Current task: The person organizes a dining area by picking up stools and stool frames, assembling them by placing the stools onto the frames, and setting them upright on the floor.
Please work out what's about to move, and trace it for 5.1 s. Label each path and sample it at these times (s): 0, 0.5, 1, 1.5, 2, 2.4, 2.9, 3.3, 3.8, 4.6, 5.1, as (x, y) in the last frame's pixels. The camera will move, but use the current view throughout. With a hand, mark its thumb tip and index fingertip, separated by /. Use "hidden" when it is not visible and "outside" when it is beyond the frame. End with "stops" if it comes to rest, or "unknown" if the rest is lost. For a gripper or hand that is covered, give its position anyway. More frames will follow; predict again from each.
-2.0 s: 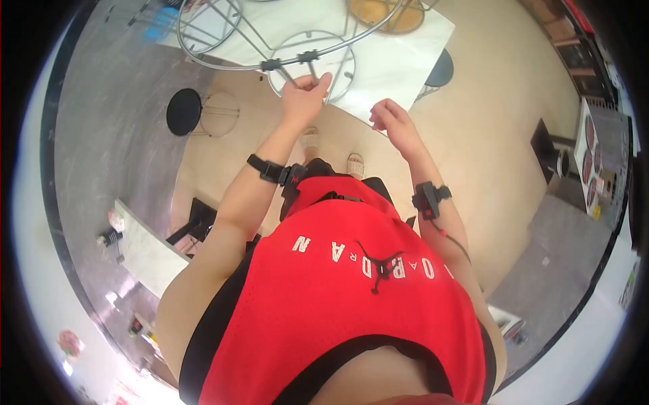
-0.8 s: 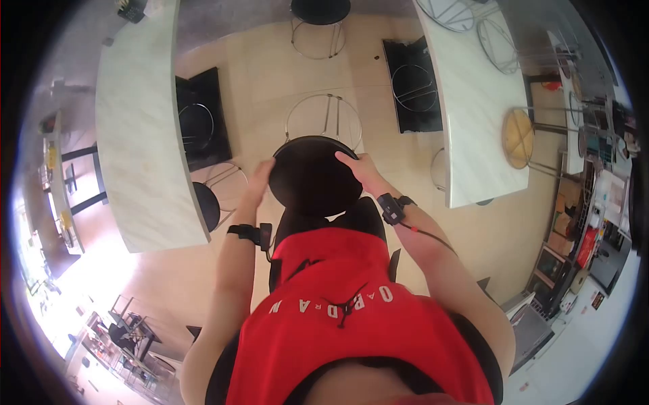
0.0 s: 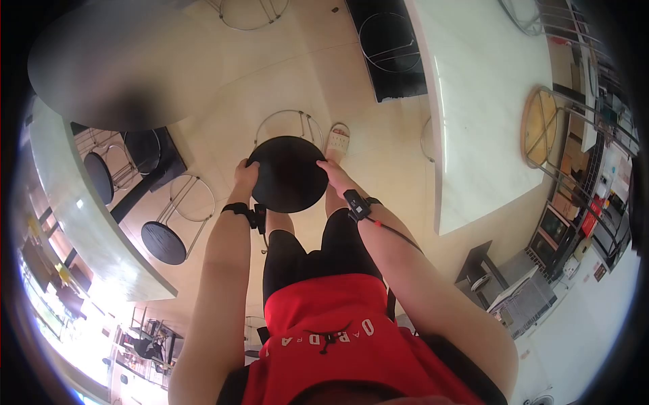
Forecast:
black stool with white underside: (288, 173) (287, 177) (287, 177) (287, 177) (287, 177) (287, 177) (287, 177) (287, 177) (280, 176) (195, 171) (177, 169)
black stool with white underside: outside outside outside outside (220, 192) (242, 150) (279, 92) (291, 76) (291, 65) (290, 91) (322, 129)
left hand: (257, 164)/(251, 160) (247, 177)/(249, 171) (206, 282)/(207, 277) (212, 224)/(206, 212) (148, 220)/(161, 186) (162, 182)/(178, 170) (244, 103)/(232, 108) (257, 87)/(252, 86) (299, 177)/(261, 160) (208, 164)/(180, 162) (252, 218)/(236, 207)
right hand: (317, 160)/(314, 161) (365, 99)/(364, 95) unknown

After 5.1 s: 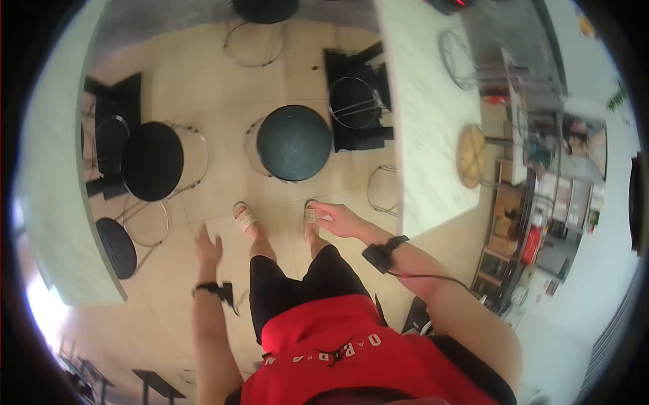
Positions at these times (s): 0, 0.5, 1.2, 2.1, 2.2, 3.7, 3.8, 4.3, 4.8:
stool with yellow wooden seat: (471, 156) (471, 156) (471, 156) (475, 165) (476, 165) (498, 163) (499, 161) (485, 168) (473, 174)
left hand: (217, 238)/(202, 224) (242, 268)/(238, 264) (467, 211)/(467, 201) (471, 195)/(468, 176) (471, 195)/(467, 178) (499, 185)/(502, 174) (502, 182)/(504, 171) (489, 168)/(486, 164) (474, 167)/(470, 165)
right hand: (317, 224)/(313, 205) (445, 247)/(442, 244) (453, 298)/(451, 296) (499, 220)/(497, 217) (500, 204)/(497, 201) (499, 153)/(493, 149) (500, 152)/(495, 151) (487, 160)/(485, 163) (478, 167)/(473, 168)

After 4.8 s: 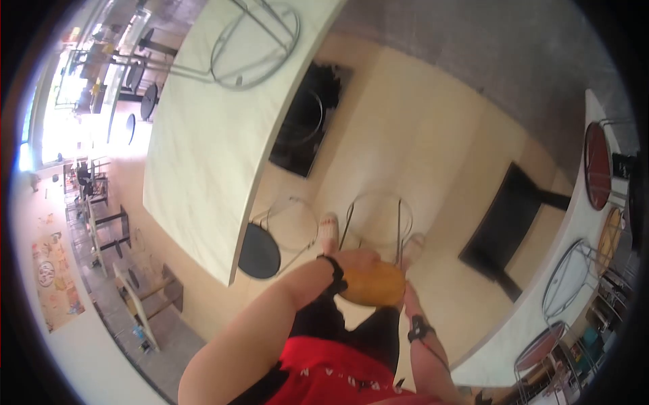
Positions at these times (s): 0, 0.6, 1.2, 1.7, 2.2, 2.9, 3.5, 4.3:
stool with yellow wooden seat: (371, 281) (366, 256) (366, 256) (366, 256) (366, 256) (366, 256) (357, 234) (343, 202)
black stool with white underside: (255, 46) (255, 46) (268, 66) (390, 164) (455, 228) (415, 173) (382, 42) (382, 42)
left hand: (370, 270)/(375, 264) (327, 142)/(315, 122) (294, 104)/(281, 85) (383, 224)/(390, 209) (447, 227)/(443, 213) (387, 178)/(381, 170) unknown
right hand: (400, 284)/(396, 280) (412, 275)/(413, 268) (389, 256)/(389, 255) (422, 228)/(411, 224) (477, 258)/(465, 241) (426, 202)/(432, 203) (412, 209)/(408, 205) (459, 341)/(456, 336)

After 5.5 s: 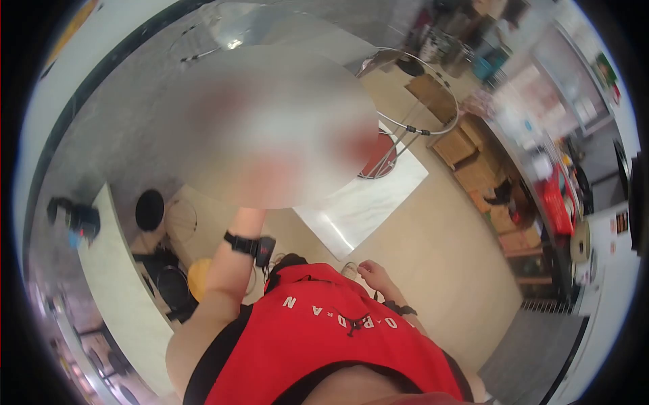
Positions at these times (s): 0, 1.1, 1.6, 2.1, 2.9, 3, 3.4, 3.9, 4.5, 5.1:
black stool with red underside: hidden hidden outside outside outside outside (472, 402) (483, 388) (496, 350) (514, 330)
left hand: (277, 150)/(289, 152) (278, 150)/(277, 158) (289, 362)/(291, 362) (427, 372)/(429, 367) outside outside outside (505, 401)/(504, 400) (528, 359)/(527, 357) (551, 318)/(545, 315)
right hand: (359, 269)/(361, 266) (385, 267)/(383, 267) (360, 269)/(361, 268) (341, 307)/(342, 303) (409, 404)/(406, 400) outside/(413, 404) outside outside (489, 369)/(495, 364) (527, 343)/(522, 346)

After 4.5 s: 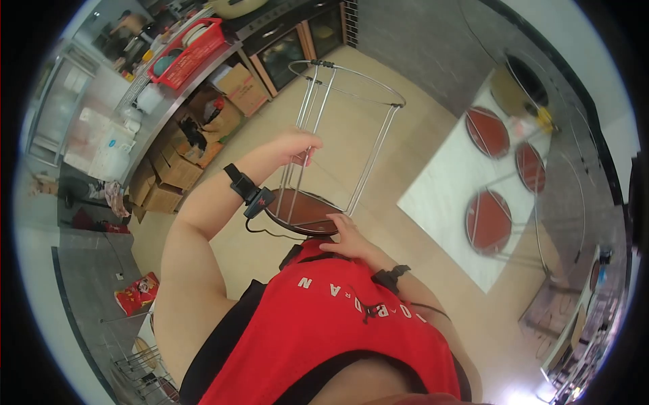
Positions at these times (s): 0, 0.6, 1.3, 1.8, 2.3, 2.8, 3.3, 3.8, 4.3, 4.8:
black stool with red underside: (305, 210) (290, 153) (361, 122) (378, 146) (372, 151) (377, 145) stops
black stool with red underside: (488, 132) (488, 132) (488, 132) (488, 132) (488, 132) (485, 133) (439, 98) (357, 69) (363, 78) (398, 96)
left hand: (320, 144)/(316, 147) (278, 65)/(281, 74) (358, 95)/(351, 101) (387, 130)/(382, 131) (408, 134)/(410, 130) (487, 102)/(484, 103) (433, 63)/(432, 63) (396, 60)/(389, 60) (334, 63)/(333, 66) (311, 72)/(310, 74)
right hand: (323, 245)/(328, 216) (302, 133)/(311, 141) (388, 114)/(382, 129) (396, 157)/(390, 163) (383, 173)/(379, 175) (372, 161)/(370, 165) (411, 108)/(424, 110) (354, 82)/(360, 85) (374, 86)/(372, 92) (400, 108)/(398, 113)

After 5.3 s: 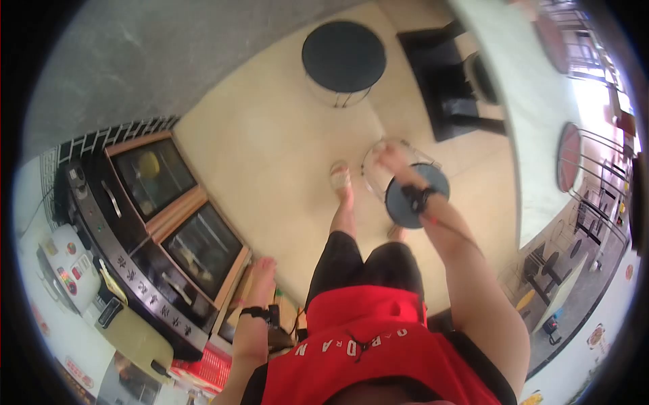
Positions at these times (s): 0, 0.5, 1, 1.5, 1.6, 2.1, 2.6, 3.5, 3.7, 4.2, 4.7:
black stool with red underside: (569, 157) (569, 157) (569, 157) (569, 157) (569, 157) (572, 158) (576, 146) (598, 172) (598, 172) (566, 141) (541, 137)
left hand: (274, 262)/(273, 261) (324, 242)/(321, 244) (483, 258)/(476, 257) (584, 232)/(587, 216) (587, 221)/(590, 201) (589, 191)/(588, 190) (596, 171)/(593, 173) (621, 153)/(618, 154) (614, 141)/(610, 143) (570, 147)/(569, 148) (577, 152)/(575, 151)
right hand: (376, 154)/(379, 140) (456, 277)/(458, 270) (461, 327)/(457, 323) (503, 309)/(499, 306) (500, 305)/(496, 303) (542, 269)/(539, 270) (598, 192)/(595, 189) (600, 170)/(602, 167) (604, 172)/(604, 167) (583, 133)/(578, 132) (560, 126)/(550, 130)

